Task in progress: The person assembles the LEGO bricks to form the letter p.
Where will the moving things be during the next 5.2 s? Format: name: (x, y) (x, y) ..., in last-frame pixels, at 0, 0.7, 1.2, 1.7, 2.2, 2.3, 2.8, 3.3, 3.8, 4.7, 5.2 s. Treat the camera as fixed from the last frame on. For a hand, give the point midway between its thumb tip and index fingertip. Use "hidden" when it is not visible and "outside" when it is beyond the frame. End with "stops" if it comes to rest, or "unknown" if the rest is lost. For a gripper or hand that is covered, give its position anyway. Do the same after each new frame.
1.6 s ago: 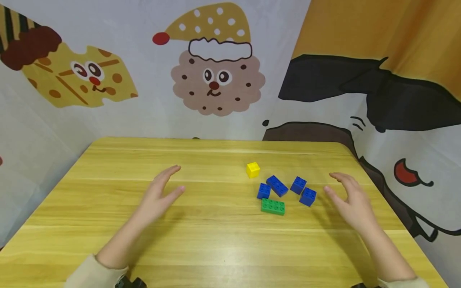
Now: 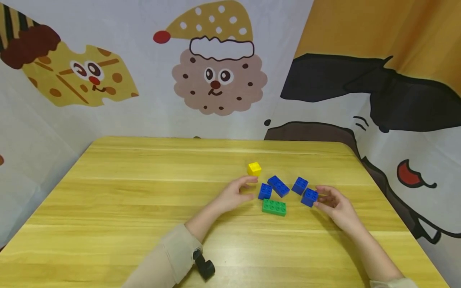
blue square brick: (265, 191) (266, 191) (265, 190) (256, 188) (248, 196) (247, 198) (243, 206) (239, 213) (237, 217) (237, 219) (237, 223)
blue square brick: (310, 198) (310, 197) (310, 196) (309, 193) (304, 193) (302, 194) (290, 195) (277, 196) (264, 200) (248, 206) (242, 209)
left hand: (258, 187) (265, 189) (263, 188) (255, 187) (247, 194) (246, 196) (241, 205) (237, 214) (235, 219) stops
right hand: (318, 196) (318, 198) (318, 196) (318, 193) (314, 194) (312, 194) (299, 195) (286, 197) (272, 200) (255, 207) (248, 210)

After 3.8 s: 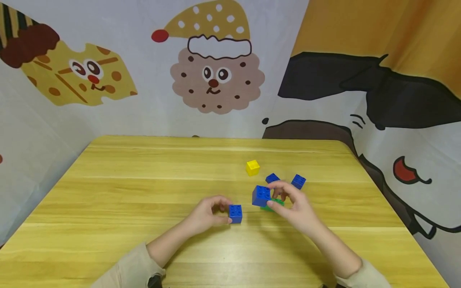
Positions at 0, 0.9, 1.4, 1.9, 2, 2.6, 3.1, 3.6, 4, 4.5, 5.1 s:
blue square brick: (261, 196) (246, 202) (239, 206) (237, 209) stops
right hand: (270, 196) (252, 203) (246, 206) (243, 208) stops

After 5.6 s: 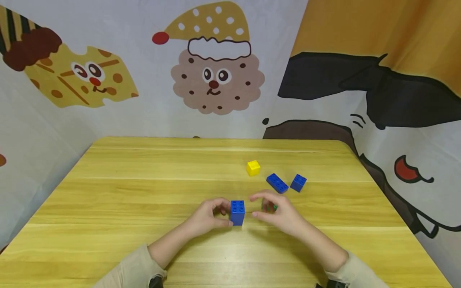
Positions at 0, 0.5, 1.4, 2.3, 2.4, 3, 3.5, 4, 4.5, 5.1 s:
green rectangular brick: (275, 207) (275, 207) (275, 205) (274, 207) (274, 207) (271, 204) (269, 205) (265, 204) (259, 203) (251, 203)
right hand: (252, 208) (268, 204) (276, 204) (276, 206) (276, 206) (274, 205) (272, 205) (269, 205) (262, 202) (253, 202)

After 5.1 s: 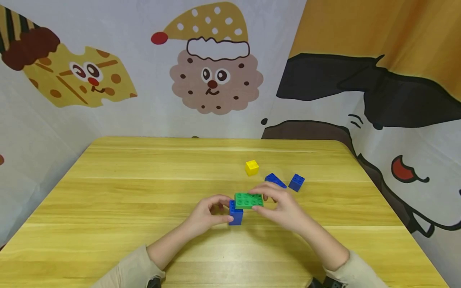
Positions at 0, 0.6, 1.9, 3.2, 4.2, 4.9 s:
right hand: (251, 202) (246, 204) (245, 205) (252, 203) (292, 181) (301, 178)

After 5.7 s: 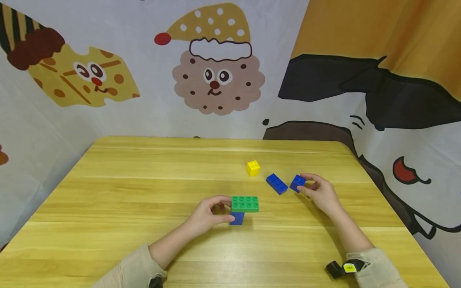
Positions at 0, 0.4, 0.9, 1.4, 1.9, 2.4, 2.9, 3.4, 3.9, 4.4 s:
blue square brick: (297, 183) (298, 183) (297, 179) (293, 178) (289, 180) (280, 183) (265, 187) (252, 191) (244, 194) (241, 197)
right hand: (301, 181) (301, 180) (301, 177) (298, 177) (294, 179) (285, 182) (269, 187) (256, 189) (246, 193) (243, 195)

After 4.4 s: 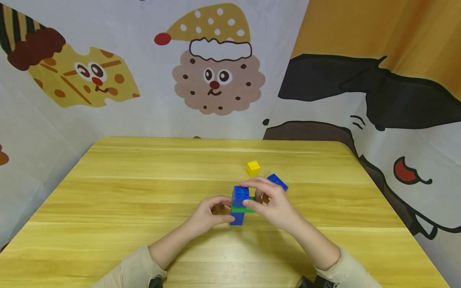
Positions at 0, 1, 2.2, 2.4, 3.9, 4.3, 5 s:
left hand: (236, 212) (236, 211) (236, 211) (236, 211) (236, 206) (237, 200) (241, 199)
right hand: (242, 195) (241, 197) (241, 197) (241, 197) (255, 186) (264, 176) (263, 161)

